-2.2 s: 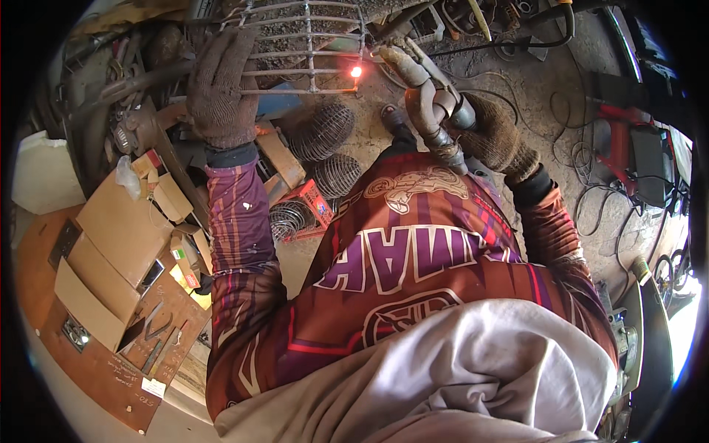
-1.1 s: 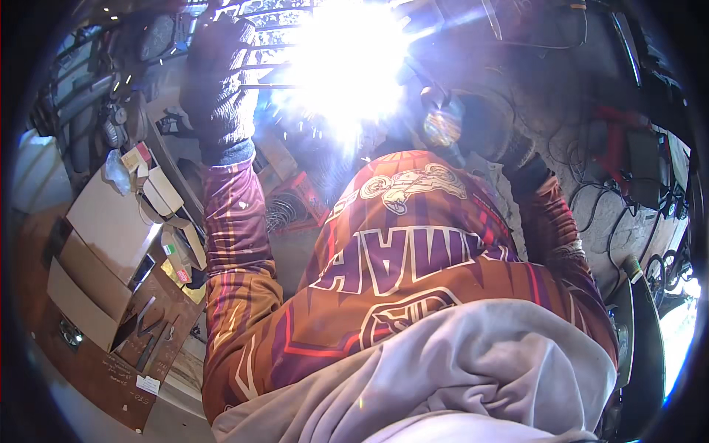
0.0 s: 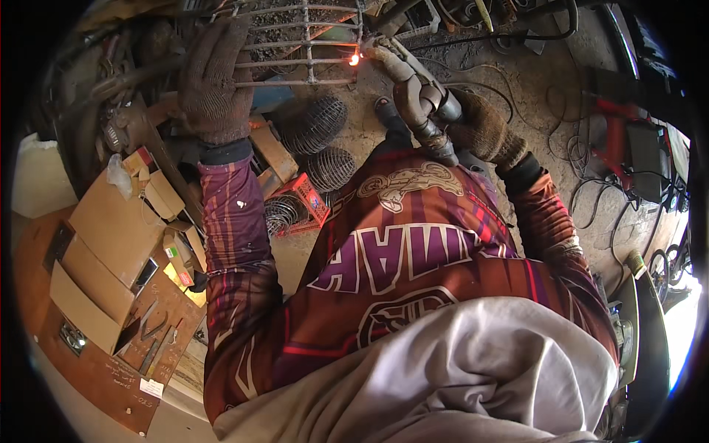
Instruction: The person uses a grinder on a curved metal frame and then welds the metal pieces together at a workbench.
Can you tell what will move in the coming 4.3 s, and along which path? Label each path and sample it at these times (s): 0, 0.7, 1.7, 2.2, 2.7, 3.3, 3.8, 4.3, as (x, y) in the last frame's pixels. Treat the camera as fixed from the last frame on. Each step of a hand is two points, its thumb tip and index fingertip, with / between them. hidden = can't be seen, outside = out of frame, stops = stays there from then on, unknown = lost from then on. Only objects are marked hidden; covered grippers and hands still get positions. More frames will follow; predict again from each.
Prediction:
curved metal wire cage: (297, 39) (271, 42) (291, 28) (264, 43) (229, 23) outside outside (246, 1)
welding electrode holder: (419, 95) (433, 111) (465, 87) (494, 80) (480, 69) (474, 68) (469, 60) (498, 29)
short welding rod stub: hidden hidden (399, 59) (432, 49) (418, 47) (411, 47) (408, 50) (423, 57)
left hand: (237, 47)/(237, 24) (238, 53)/(227, 29) (239, 47)/(247, 21) (210, 99)/(190, 81) (170, 96)/(147, 86) (252, 49)/(244, 15) (282, 67)/(258, 38) (489, 120)/(494, 110)
right hand: (442, 136)/(429, 98) (437, 137)/(426, 109) (470, 121)/(470, 90) (493, 119)/(492, 98) (486, 113)/(482, 89) (473, 109)/(473, 90) (468, 107)/(466, 84) (493, 109)/(507, 45)

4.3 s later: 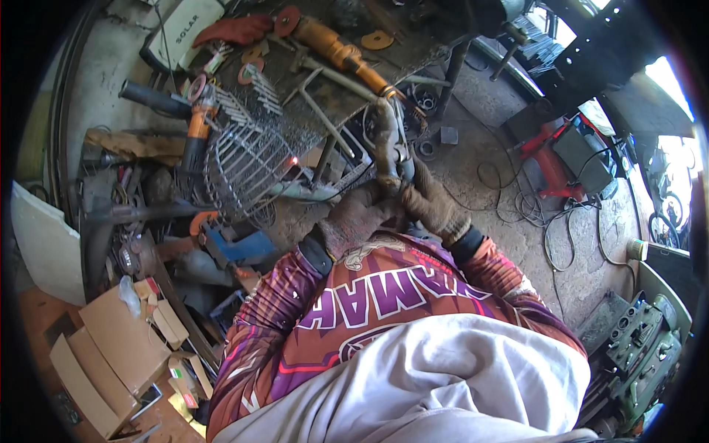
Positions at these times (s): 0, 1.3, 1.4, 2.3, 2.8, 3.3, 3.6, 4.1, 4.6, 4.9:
welding electrode holder: (390, 144) (503, 144) (504, 143) (518, 166) (513, 160) (518, 156) (517, 160) (510, 154) (502, 146) (499, 148)
long welding rod: hidden hidden hidden hidden hidden hidden hidden hidden (347, 4) (327, 10)
left hand: (401, 205)/(405, 198) (416, 154)/(423, 141) (421, 133)/(425, 120) outside outside (347, 4)/(345, 2) (358, 1)/(355, 0) outside outside outside
right hand: (400, 197)/(405, 151) (487, 163)/(490, 163) (490, 163)/(491, 163) (507, 182)/(508, 189) (506, 177)/(508, 179) (507, 169)/(510, 171) (508, 174)/(511, 177) (502, 169)/(507, 170) (498, 164)/(501, 163) (495, 170)/(500, 165)

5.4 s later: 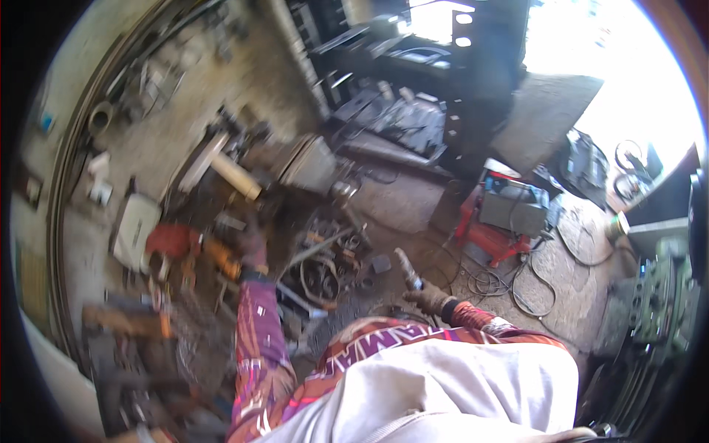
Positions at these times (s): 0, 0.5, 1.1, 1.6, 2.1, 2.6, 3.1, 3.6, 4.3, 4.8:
curved metal wire cage: (202, 354) (202, 354) (202, 354) (202, 354) (202, 354) (202, 354) (202, 354) (202, 354) (204, 339) (212, 365)
welding electrode holder: (409, 271) (343, 279) (313, 336) (320, 341) (322, 339) (319, 345) (325, 363) (370, 294) (385, 268) (373, 284)
long welding rod: (242, 249) (281, 284) (259, 347) (265, 352) (267, 348) (264, 355) (272, 356) (279, 284) (294, 268) (287, 277)
left hand: (250, 215)/(240, 203) (270, 305)/(262, 294) (251, 363)/(246, 351) (258, 368)/(252, 356) (255, 367)/(253, 353) (257, 367)/(251, 355) (260, 363)/(256, 349) (217, 375)/(207, 375) (185, 368)/(184, 352) (198, 397)/(199, 388)
right hand: (406, 297)/(413, 285) (364, 339)/(350, 318) (340, 388)/(328, 362) (344, 397)/(332, 348) (343, 393)/(335, 351) (343, 399)/(333, 353) (342, 388)/(325, 362) (364, 326)/(358, 308) (371, 303)/(367, 261) (364, 317)/(356, 302)

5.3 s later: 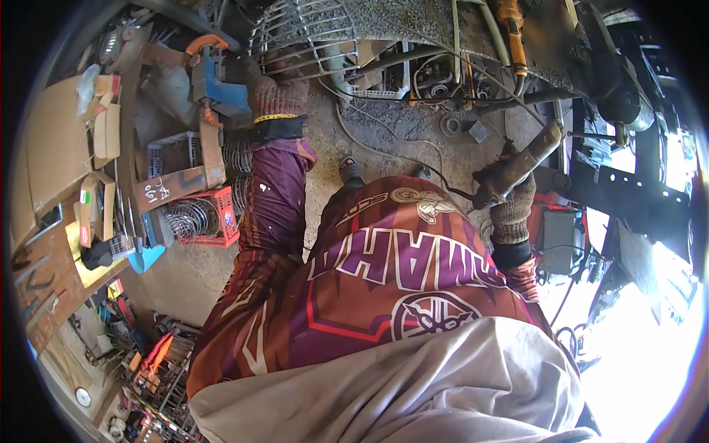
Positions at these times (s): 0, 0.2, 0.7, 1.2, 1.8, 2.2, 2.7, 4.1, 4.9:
curved metal wire cage: (304, 38) (301, 38) (295, 34) (300, 36) (280, 33) (309, 31) (313, 32) (321, 34) (272, 20)
welding electrode holder: (521, 164) (515, 173) (516, 146) (517, 135) (523, 137) (527, 162) (517, 192) (501, 196) (526, 183)
long welding rod: (479, 69) (482, 77) (471, 64) (465, 57) (485, 71) (498, 81) (453, 99) (448, 106) (476, 80)
left hand: (245, 58)/(262, 45) (254, 53)/(269, 45) (253, 58)/(268, 51) (257, 51)/(262, 43) (263, 48)/(280, 33) (265, 37)/(274, 22) (245, 40)/(274, 27) (267, 39)/(283, 30) (189, 74)/(219, 41)
right hand: (495, 165)/(499, 156) (489, 173)/(498, 163) (489, 155)/(501, 135) (498, 147)/(508, 132) (502, 150)/(512, 135) (501, 170)/(507, 151) (486, 191)/(497, 174) (469, 193)/(473, 181) (484, 181)/(497, 165)

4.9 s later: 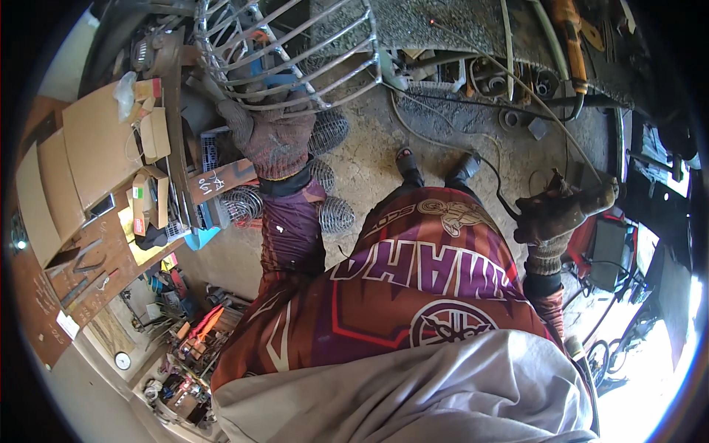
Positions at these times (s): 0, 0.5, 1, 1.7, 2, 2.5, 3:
curved metal wire cage: (288, 47) (293, 43) (340, 39) (341, 40) (341, 42) (346, 42) (339, 44)
welding electrode holder: (571, 210) (566, 213) (550, 217) (535, 209) (532, 206) (533, 206) (549, 182)
long welding rod: (526, 89) (522, 90) (501, 104) (488, 106) (481, 103) (482, 105) (498, 85)
left hand: (216, 111)/(237, 78) (211, 105)/(232, 68) (294, 52)/(302, 39) (304, 61)/(315, 48) (312, 60)/(321, 48) (318, 60)/(326, 41) (300, 62)/(315, 52)
right hand: (528, 202)/(543, 187) (516, 209)/(527, 201) (516, 211)/(527, 197) (503, 204)/(519, 191) (499, 202)/(514, 190) (504, 200)/(519, 176) (514, 193)/(522, 176)

